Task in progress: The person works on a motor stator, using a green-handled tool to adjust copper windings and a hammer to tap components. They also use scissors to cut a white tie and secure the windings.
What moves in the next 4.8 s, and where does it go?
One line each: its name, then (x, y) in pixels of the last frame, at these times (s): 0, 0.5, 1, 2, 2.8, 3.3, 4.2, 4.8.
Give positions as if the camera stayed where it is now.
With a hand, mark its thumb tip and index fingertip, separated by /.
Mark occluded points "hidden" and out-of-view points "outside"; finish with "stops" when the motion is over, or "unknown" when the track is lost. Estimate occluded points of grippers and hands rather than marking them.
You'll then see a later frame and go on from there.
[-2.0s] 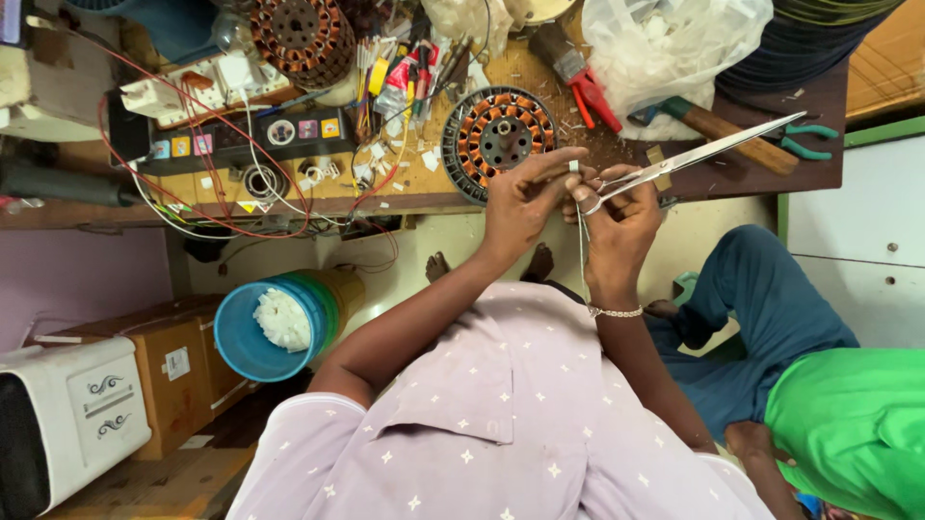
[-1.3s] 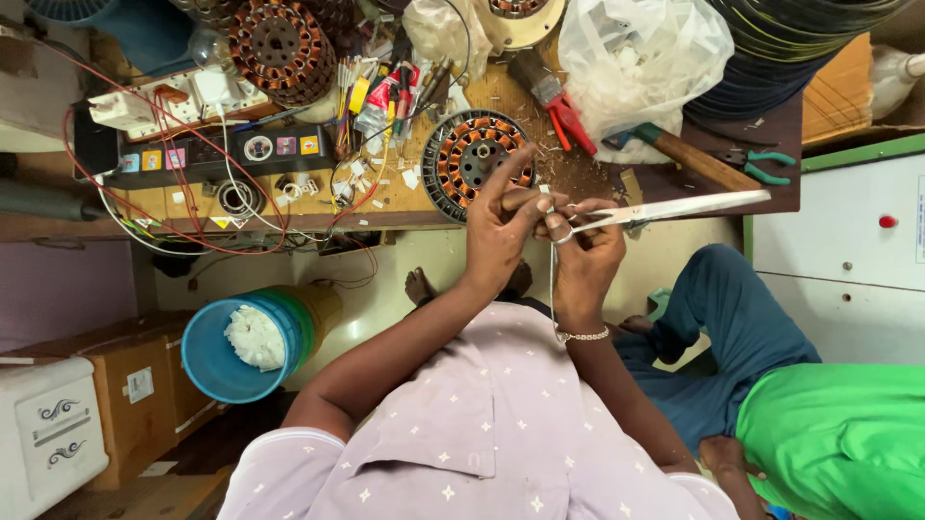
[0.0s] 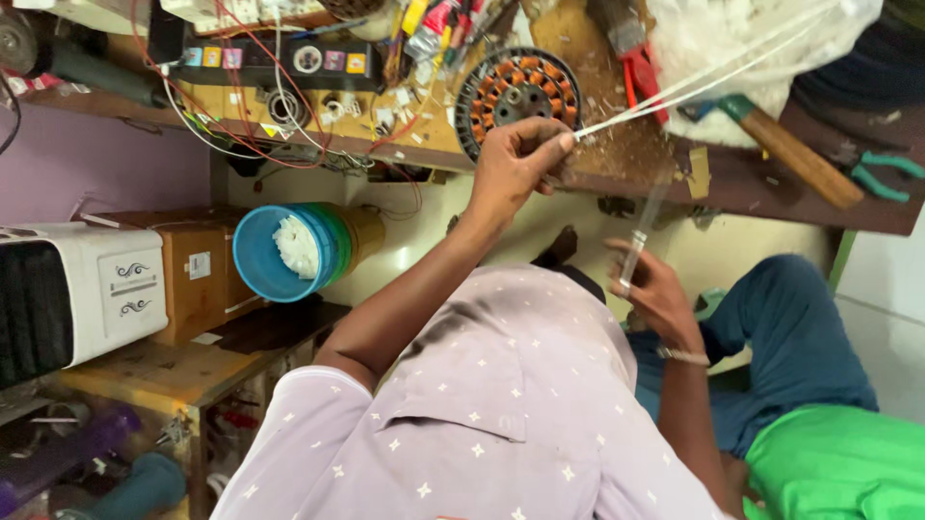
metal scissors: (640, 238) (585, 201) (584, 189) (574, 120) hidden hidden hidden hidden
long white sleeve tie: (694, 84) (681, 128) (672, 121) (771, 116) stops
left hand: (565, 137)/(570, 140) (571, 177)/(574, 178) (570, 168)/(573, 175) (481, 218)/(483, 223) (414, 219)/(420, 218) (419, 221)/(418, 218) (460, 176)/(468, 179) (469, 161)/(471, 168)
right hand: (610, 290)/(610, 249) (582, 286)/(560, 237) (585, 272)/(565, 237) (583, 137)/(597, 118) (558, 296)/(567, 276) (574, 360)/(569, 359) (688, 186)/(664, 180) (702, 89)/(689, 88)

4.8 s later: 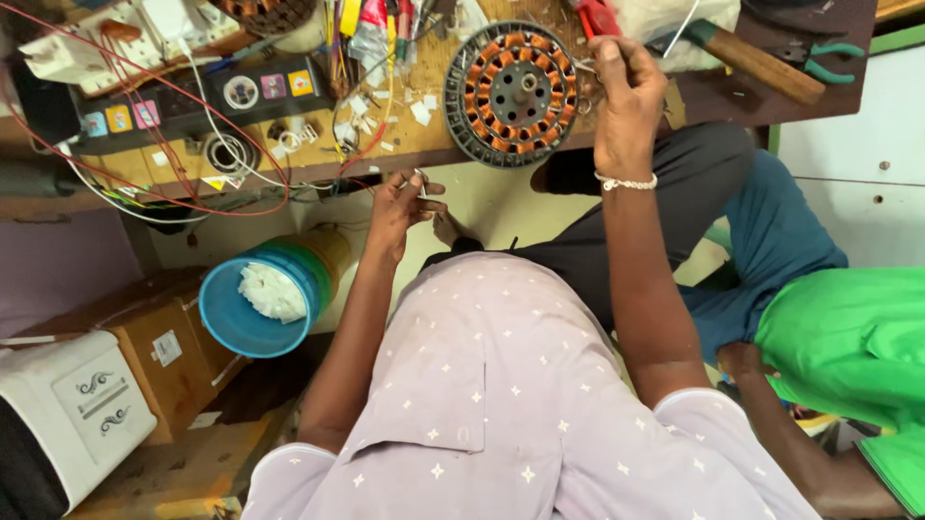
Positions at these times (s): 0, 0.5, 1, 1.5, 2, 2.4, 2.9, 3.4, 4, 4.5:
short white sleeve pieces: (422, 182) (478, 35) (550, 5) (552, 8) (555, 7) (559, 10) (559, 7) (568, 25) (575, 47) (570, 53)
left hand: (418, 175)/(422, 180) (473, 27)/(471, 20) outside outside outside outside outside (569, 15)/(563, 17) (575, 39)/(576, 34) (574, 35)/(567, 39)
right hand: (610, 46)/(597, 48) (588, 45)/(582, 39) (583, 31)/(577, 35) (573, 37)/(574, 38) (571, 36)/(573, 37) (571, 33)/(573, 33) (580, 41)/(590, 36) (586, 65)/(591, 54) (580, 68)/(579, 60) (580, 72)/(582, 65)

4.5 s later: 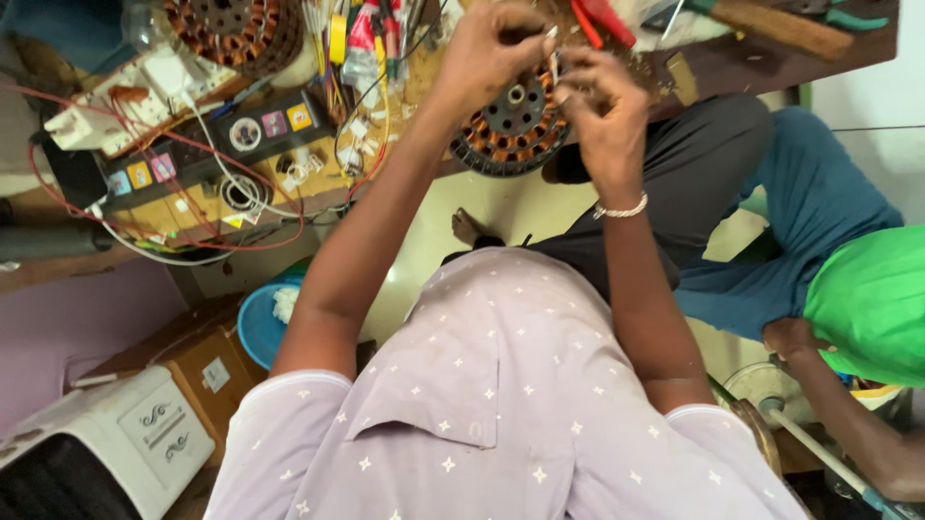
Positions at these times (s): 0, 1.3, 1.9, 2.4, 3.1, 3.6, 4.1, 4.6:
short white sleeve pieces: (554, 58) (577, 54) (460, 44) (496, 16) (520, 4) (522, 7) (513, 3) (518, 10)
left hand: (555, 39)/(550, 42) (569, 50)/(580, 32) (462, 31)/(471, 26) outside outside outside outside/(508, 0) outside/(512, 5)
right hand: (564, 80)/(566, 72) (561, 77)/(566, 55) (543, 38)/(540, 44) (533, 34)/(530, 40) (557, 33)/(553, 31) (554, 29)/(555, 35) (546, 30)/(547, 35) (546, 33)/(547, 36)

